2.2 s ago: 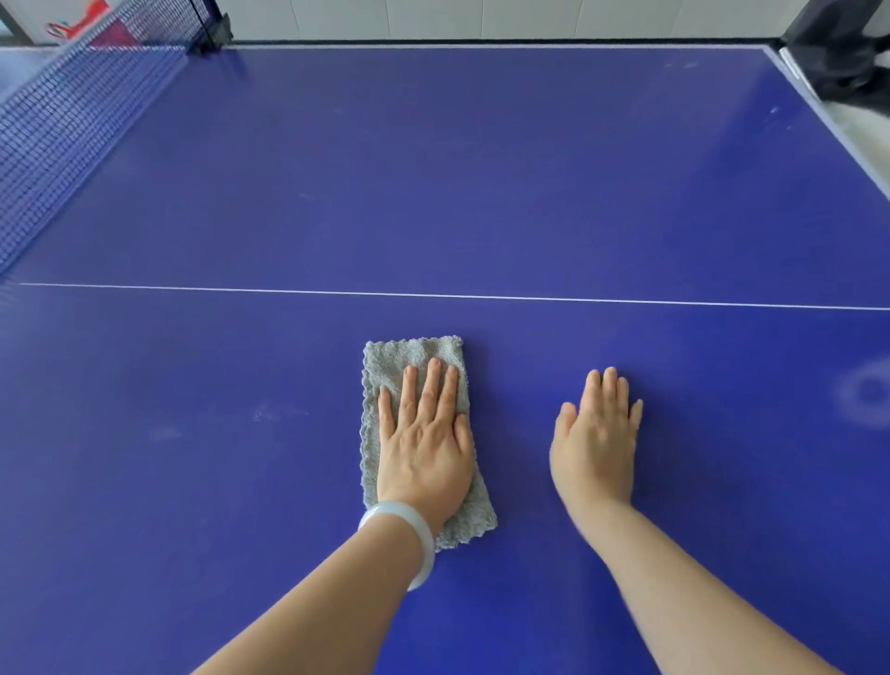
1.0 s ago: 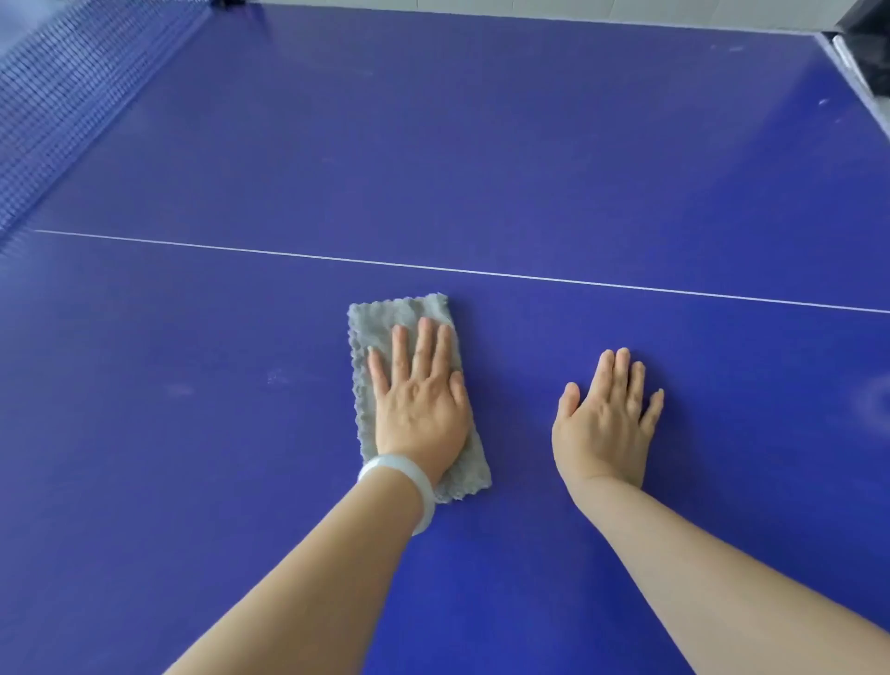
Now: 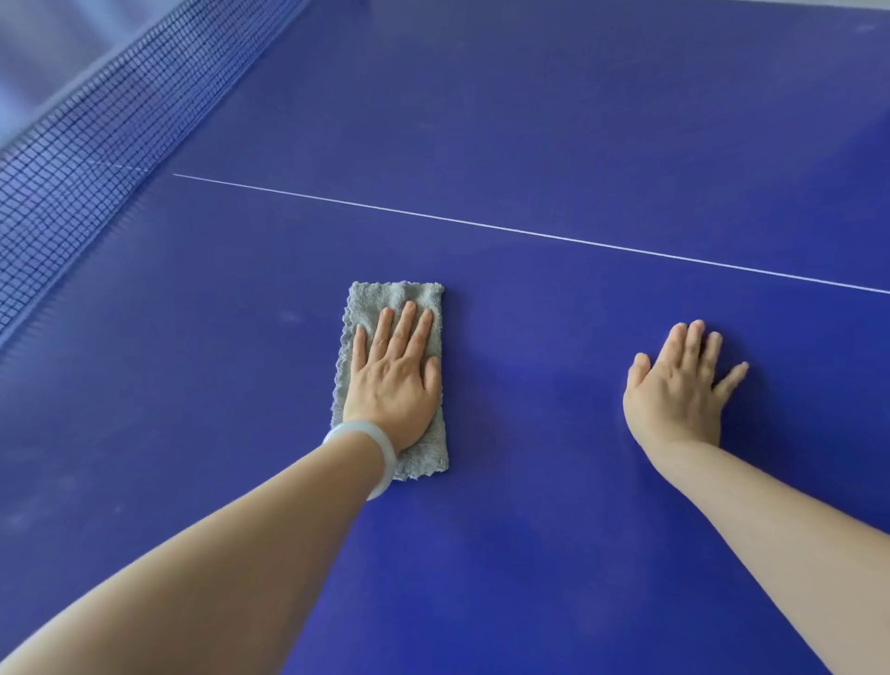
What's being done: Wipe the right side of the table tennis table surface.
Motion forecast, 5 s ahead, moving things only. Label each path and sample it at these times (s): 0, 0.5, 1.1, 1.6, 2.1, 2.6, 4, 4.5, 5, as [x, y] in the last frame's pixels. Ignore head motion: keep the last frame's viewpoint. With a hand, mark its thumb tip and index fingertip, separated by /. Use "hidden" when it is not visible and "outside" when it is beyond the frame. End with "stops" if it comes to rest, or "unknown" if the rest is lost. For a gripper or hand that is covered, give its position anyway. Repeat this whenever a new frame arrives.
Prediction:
grey cleaning cloth: [392, 379] [412, 481] [395, 531] [338, 396] [435, 348] [377, 280] [290, 378] [292, 431] [241, 620]
left hand: [430, 357]/[425, 306] [459, 471]/[463, 410] [444, 529]/[459, 462] [373, 371]/[369, 319] [474, 338]/[498, 299] [406, 259]/[408, 226] [318, 361]/[316, 315] [319, 416]/[325, 365] [275, 607]/[294, 538]
right hand: [646, 360]/[689, 330] [528, 404]/[562, 359] [524, 407]/[558, 360] [519, 403]/[555, 364] [539, 344]/[586, 319] [525, 338]/[566, 306] [449, 436]/[472, 389] [445, 430]/[473, 388] [446, 429]/[472, 386]

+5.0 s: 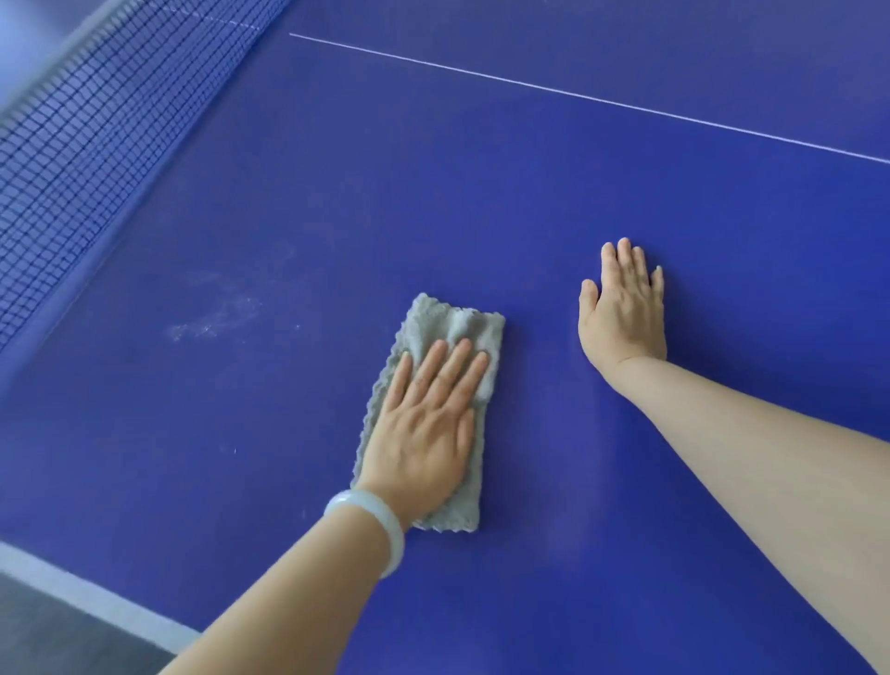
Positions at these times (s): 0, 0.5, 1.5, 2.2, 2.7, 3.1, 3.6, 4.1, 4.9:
grey cleaning cloth: [432, 412] [539, 502] [314, 505] [259, 546] [191, 560] [171, 549] [115, 432] [281, 354] [362, 344]
left hand: [462, 404]/[475, 352] [588, 496]/[583, 429] [347, 482]/[317, 426] [305, 532]/[293, 464] [224, 560]/[227, 489] [223, 541]/[216, 468] [149, 416]/[144, 358] [309, 350]/[329, 303] [400, 341]/[418, 294]
right hand: [593, 281]/[616, 246] [580, 388]/[588, 345] [552, 394]/[584, 342] [560, 395]/[589, 345] [360, 430]/[379, 377] [364, 420]/[400, 371] [353, 423]/[394, 371] [372, 417]/[407, 375] [484, 253]/[521, 227]

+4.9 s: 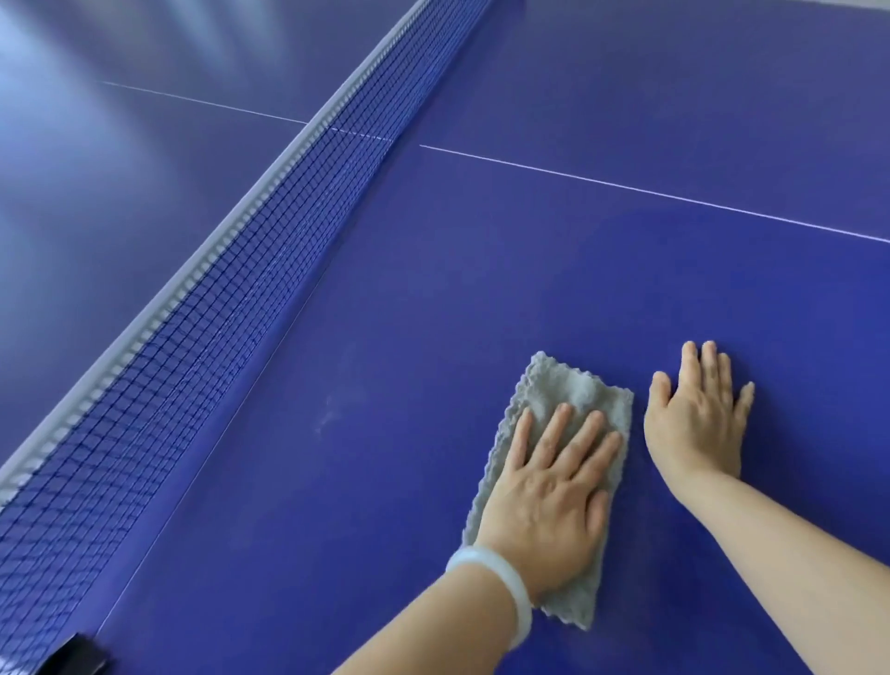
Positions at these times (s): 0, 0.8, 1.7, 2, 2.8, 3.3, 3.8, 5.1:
grey cleaning cloth: [551, 484] [566, 357] [579, 306] [558, 239] [461, 213] [534, 314] [455, 245] [462, 326]
left hand: [604, 487]/[613, 429] [598, 358]/[616, 319] [624, 299]/[633, 260] [589, 230]/[594, 197] [491, 203]/[491, 176] [575, 307]/[577, 268] [488, 234]/[483, 199] [504, 318]/[500, 273]
right hand: [665, 377]/[698, 347] [664, 379]/[698, 349] [715, 290]/[758, 273] [712, 291]/[755, 271] [712, 289]/[756, 271] [658, 294]/[677, 262] [591, 262]/[625, 238] [554, 268]/[565, 234]

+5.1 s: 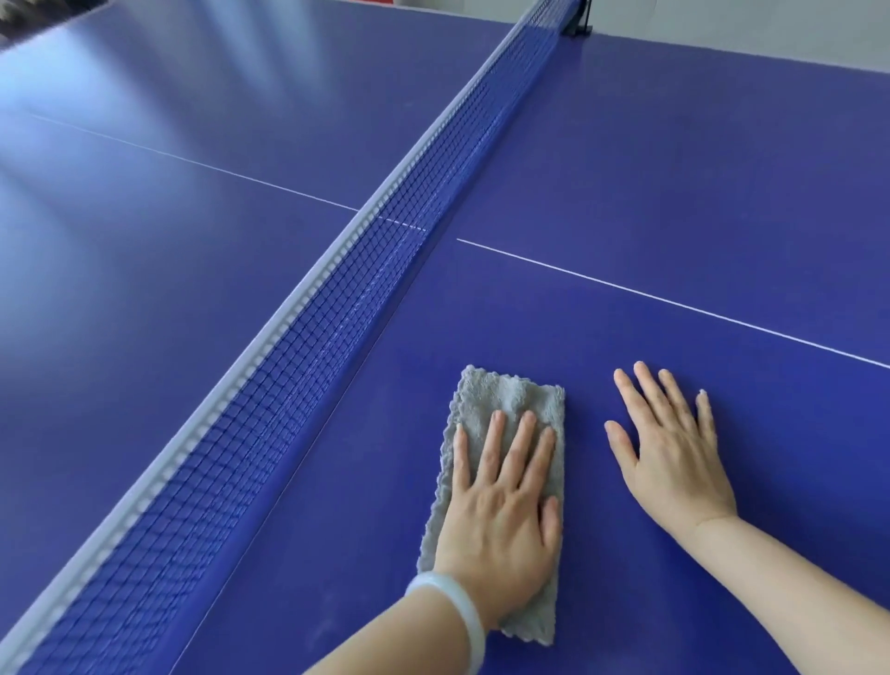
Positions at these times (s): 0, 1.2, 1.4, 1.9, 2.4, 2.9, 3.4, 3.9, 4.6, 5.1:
grey cleaning cloth: [498, 500] [406, 501] [428, 436] [422, 491] [362, 646] outside outside outside outside outside
left hand: [552, 498]/[548, 431] [285, 504]/[289, 444] [281, 507]/[290, 447] [254, 538]/[281, 475] [200, 623]/[218, 556] [171, 631]/[211, 558] outside/[165, 624] outside/[157, 631] outside/[157, 640] outside/[157, 641]
right hand: [616, 422]/[629, 374] [347, 479]/[323, 438] [375, 390]/[384, 341] [368, 454]/[370, 396] [295, 612]/[285, 540] outside/[254, 605] outside outside outside outside

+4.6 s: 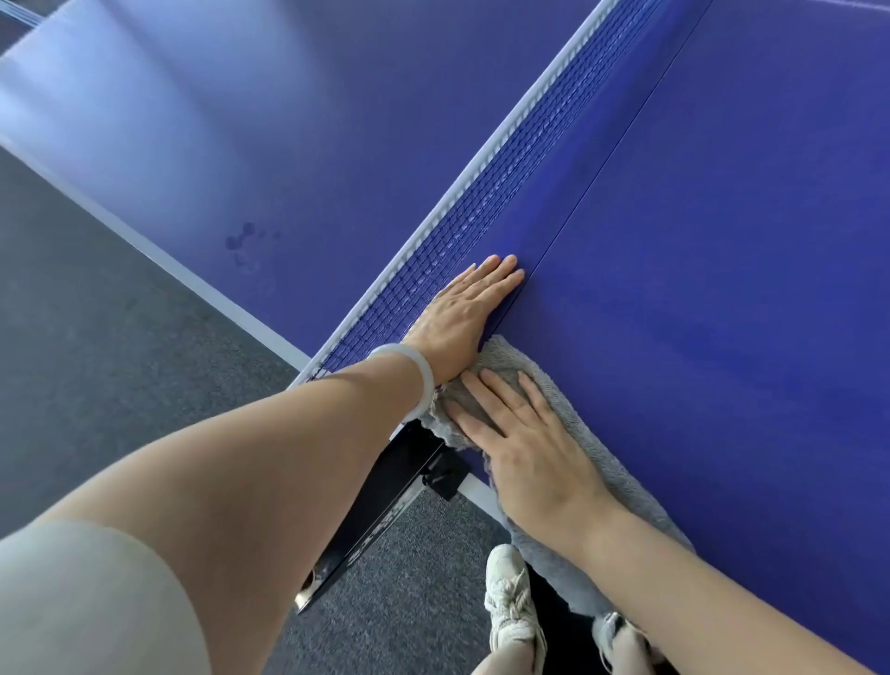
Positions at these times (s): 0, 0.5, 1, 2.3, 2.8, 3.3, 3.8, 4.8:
grey cleaning cloth: [547, 473] [551, 485] [581, 490] [552, 514] [613, 436] [462, 489] [556, 407] [691, 407]
left hand: [463, 312]/[516, 264] [470, 303]/[516, 265] [470, 303]/[515, 265] [463, 305]/[514, 264] [465, 302]/[513, 264] [473, 293]/[509, 266] [471, 298]/[510, 267] [501, 303]/[517, 262]
right hand: [493, 453]/[456, 399] [517, 555]/[469, 450] [564, 479]/[525, 410] [498, 518]/[474, 451] [592, 414]/[548, 372] [416, 451]/[387, 461] [523, 386]/[502, 344] [645, 390]/[694, 343]

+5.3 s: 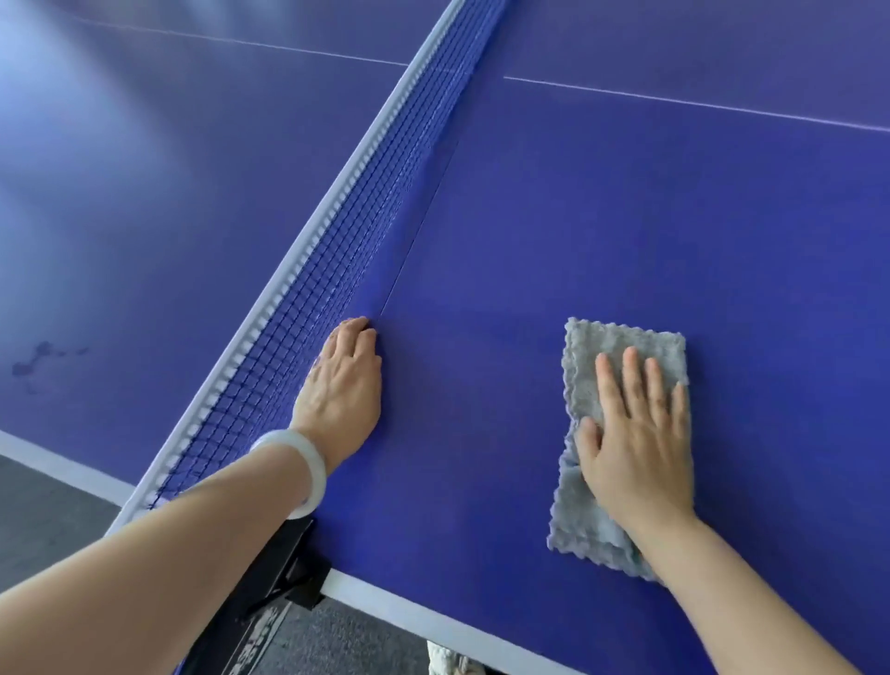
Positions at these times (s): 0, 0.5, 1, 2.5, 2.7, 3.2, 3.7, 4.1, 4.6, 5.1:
grey cleaning cloth: [622, 443] [723, 370] [641, 283] [533, 175] [523, 142] [784, 232] [876, 357] [727, 444] [808, 546] outside
left hand: [364, 357]/[364, 329] [455, 291]/[436, 250] [442, 288]/[437, 245] [518, 210]/[495, 177] [516, 212]/[493, 178] [511, 216]/[490, 182] [596, 305]/[597, 261] [662, 375]/[665, 323] [670, 377]/[667, 328] [713, 435]/[711, 396]
right hand: [592, 418]/[614, 363] [694, 332]/[717, 293] [625, 245]/[616, 210] [504, 152]/[486, 125] [498, 115]/[495, 90] [772, 198]/[802, 175] [858, 316]/[877, 279] [692, 403]/[713, 359] [775, 509]/[812, 469] outside

